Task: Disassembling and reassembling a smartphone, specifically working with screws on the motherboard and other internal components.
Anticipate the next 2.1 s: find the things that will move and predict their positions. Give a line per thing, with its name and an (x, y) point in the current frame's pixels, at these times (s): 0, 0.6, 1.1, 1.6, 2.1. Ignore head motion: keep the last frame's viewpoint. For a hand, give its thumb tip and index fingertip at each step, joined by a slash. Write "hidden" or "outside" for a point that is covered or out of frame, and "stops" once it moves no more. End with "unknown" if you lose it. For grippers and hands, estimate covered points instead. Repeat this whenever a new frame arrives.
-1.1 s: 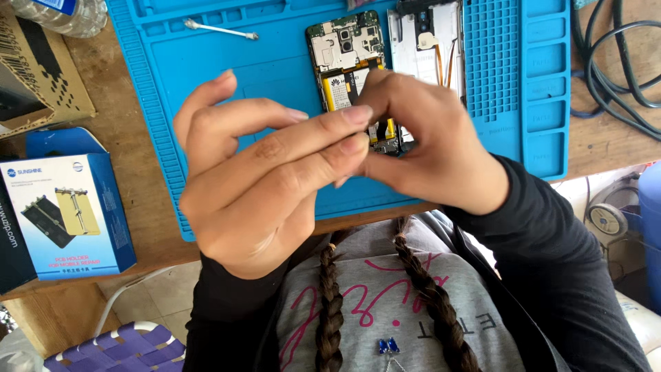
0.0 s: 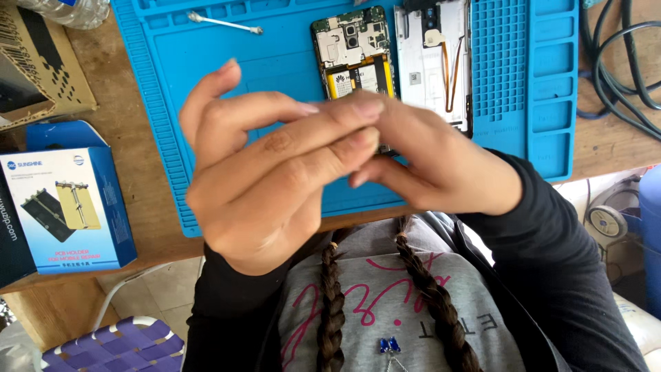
red-handled precision screwdriver: hidden hidden (382, 132) (358, 133) (358, 138)
left hand: (355, 136)/(371, 132) (360, 141)/(387, 137) (353, 127)/(374, 123) (340, 96)/(377, 109) (351, 114)/(377, 123)
right hand: (351, 162)/(344, 130) (369, 159)/(356, 143) (362, 147)/(352, 132) (341, 156)/(343, 99) (327, 179)/(354, 108)

